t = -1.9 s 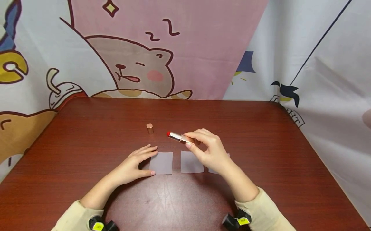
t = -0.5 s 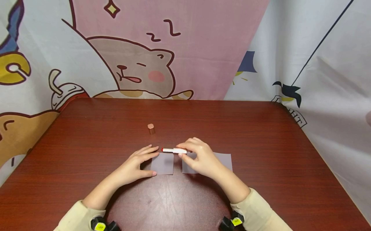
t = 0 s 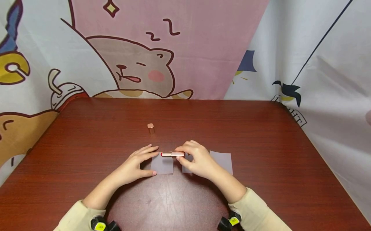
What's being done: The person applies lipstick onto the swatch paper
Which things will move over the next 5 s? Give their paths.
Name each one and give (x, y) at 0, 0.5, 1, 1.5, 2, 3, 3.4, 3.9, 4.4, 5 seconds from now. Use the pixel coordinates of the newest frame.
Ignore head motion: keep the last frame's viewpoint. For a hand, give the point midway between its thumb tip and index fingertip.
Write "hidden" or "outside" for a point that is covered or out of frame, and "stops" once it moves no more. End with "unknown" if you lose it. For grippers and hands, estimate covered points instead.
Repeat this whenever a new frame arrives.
red lipstick in rose-gold tube: (174, 155) (174, 157) (174, 157) (174, 158) (174, 158) (174, 162) (175, 163) (175, 161) (177, 156) (180, 152)
right hand: (179, 156) (179, 158) (179, 158) (179, 159) (179, 160) (179, 164) (180, 166) (180, 163) (183, 158) (185, 154)

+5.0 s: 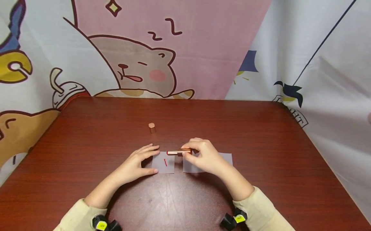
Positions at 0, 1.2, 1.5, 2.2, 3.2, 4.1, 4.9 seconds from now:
red lipstick in rose-gold tube: (181, 151) (198, 149) (202, 151) (208, 152) (207, 155) (205, 158) (205, 160)
left hand: (162, 162) (173, 160) (178, 160) (188, 160) (193, 161) unknown
right hand: (187, 154) (203, 150) (208, 152) (214, 154) (213, 157) (210, 159) (211, 161)

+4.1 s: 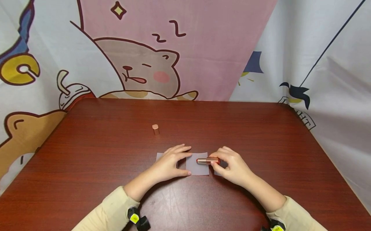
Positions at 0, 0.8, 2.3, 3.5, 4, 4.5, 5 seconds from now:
red lipstick in rose-gold tube: (209, 160) (209, 162) (211, 166) (212, 167) (213, 165) (224, 163) (232, 165)
right hand: (214, 162) (215, 163) (217, 168) (219, 169) (221, 167) (230, 165) (239, 166)

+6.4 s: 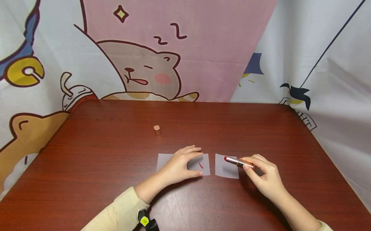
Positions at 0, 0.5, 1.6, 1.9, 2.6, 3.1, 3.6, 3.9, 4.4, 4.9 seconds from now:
red lipstick in rose-gold tube: (239, 162) (246, 162) (245, 164) (242, 163) (239, 164) (239, 165) (241, 167) (242, 169) (242, 170) (244, 166)
left hand: (207, 164) (220, 164) (227, 166) unknown
right hand: (246, 163) (253, 164) (251, 165) (247, 165) (245, 166) (245, 167) (246, 169) (248, 171) (249, 172) (250, 166)

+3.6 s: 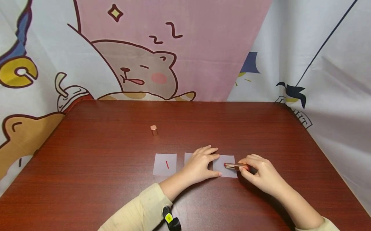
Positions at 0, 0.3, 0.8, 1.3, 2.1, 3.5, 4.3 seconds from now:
red lipstick in rose-gold tube: (238, 166) (239, 168) (239, 169) (240, 165) (243, 161) (237, 142) (229, 131)
right hand: (243, 168) (245, 169) (246, 170) (247, 165) (249, 161) (245, 145) (237, 133)

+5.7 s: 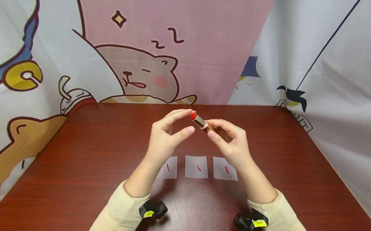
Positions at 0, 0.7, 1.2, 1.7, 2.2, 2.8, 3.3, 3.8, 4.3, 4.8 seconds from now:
right hand: (211, 128) (208, 132) stops

